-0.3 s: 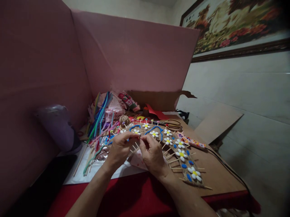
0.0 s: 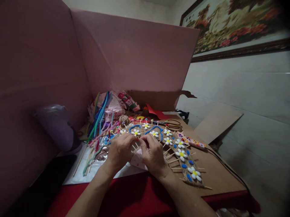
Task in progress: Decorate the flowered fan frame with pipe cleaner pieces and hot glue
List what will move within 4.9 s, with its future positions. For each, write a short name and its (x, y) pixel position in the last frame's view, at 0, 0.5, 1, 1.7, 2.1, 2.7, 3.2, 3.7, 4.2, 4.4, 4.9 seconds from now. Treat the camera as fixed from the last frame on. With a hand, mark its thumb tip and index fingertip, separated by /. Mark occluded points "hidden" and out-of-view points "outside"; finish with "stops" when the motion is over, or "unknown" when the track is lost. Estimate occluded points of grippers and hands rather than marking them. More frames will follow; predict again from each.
red pipe cleaner piece: (139, 140) (136, 139) (136, 141) (134, 142) (134, 145) (136, 141) stops
right hand: (142, 139)/(140, 142) (139, 143)/(136, 146) (138, 144)/(136, 147) (136, 145)/(135, 148) (137, 147)/(134, 150) (138, 142)/(136, 148) (138, 142)/(139, 146) (137, 142)/(136, 146) (139, 140)/(138, 145) (138, 139)/(140, 144) (138, 142)/(137, 145)

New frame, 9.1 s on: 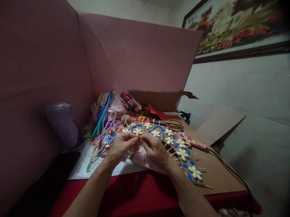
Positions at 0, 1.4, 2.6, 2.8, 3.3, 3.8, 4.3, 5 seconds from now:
right hand: (141, 141)/(140, 146) (141, 141)/(138, 144) (142, 139)/(139, 139) (144, 138)/(141, 139) stops

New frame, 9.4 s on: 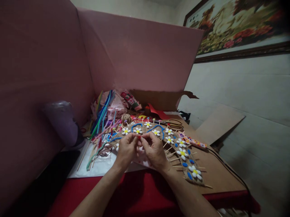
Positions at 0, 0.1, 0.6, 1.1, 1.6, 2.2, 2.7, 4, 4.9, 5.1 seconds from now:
red pipe cleaner piece: (139, 137) (140, 137) (139, 138) (139, 138) (140, 137) (140, 138) (140, 141) (140, 139) (142, 142) (142, 143)
left hand: (141, 137)/(141, 138) (141, 135)/(141, 137) (143, 136)/(141, 138) (142, 138)/(141, 140) (140, 138)/(142, 139) (137, 140)/(138, 145) (138, 143)/(139, 149) (139, 140)/(138, 148) (141, 145)/(140, 151) (141, 146)/(140, 153)
right hand: (142, 138)/(141, 139) (143, 137)/(141, 138) (142, 138)/(141, 138) (142, 138)/(140, 138) (143, 137)/(140, 137) (141, 141)/(139, 145) (143, 144)/(142, 150) (142, 141)/(141, 146) (144, 144)/(143, 150) (144, 146)/(143, 151)

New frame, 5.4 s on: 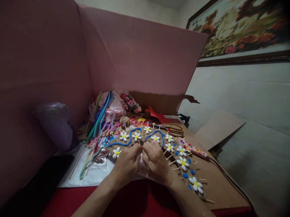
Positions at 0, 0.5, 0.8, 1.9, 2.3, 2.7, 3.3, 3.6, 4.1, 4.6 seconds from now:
left hand: (140, 151)/(140, 158) (144, 148)/(143, 146) (142, 146)/(142, 148) (142, 147)/(145, 153) (143, 145)/(142, 155) (143, 146)/(144, 154) (143, 146)/(145, 151) (144, 147)/(142, 155) stops
right hand: (144, 151)/(143, 158) (143, 147)/(145, 157) (144, 149)/(144, 154) (143, 152)/(141, 151) (143, 152)/(142, 152) (144, 150)/(144, 149) (145, 150)/(143, 148) (145, 150)/(145, 151) stops

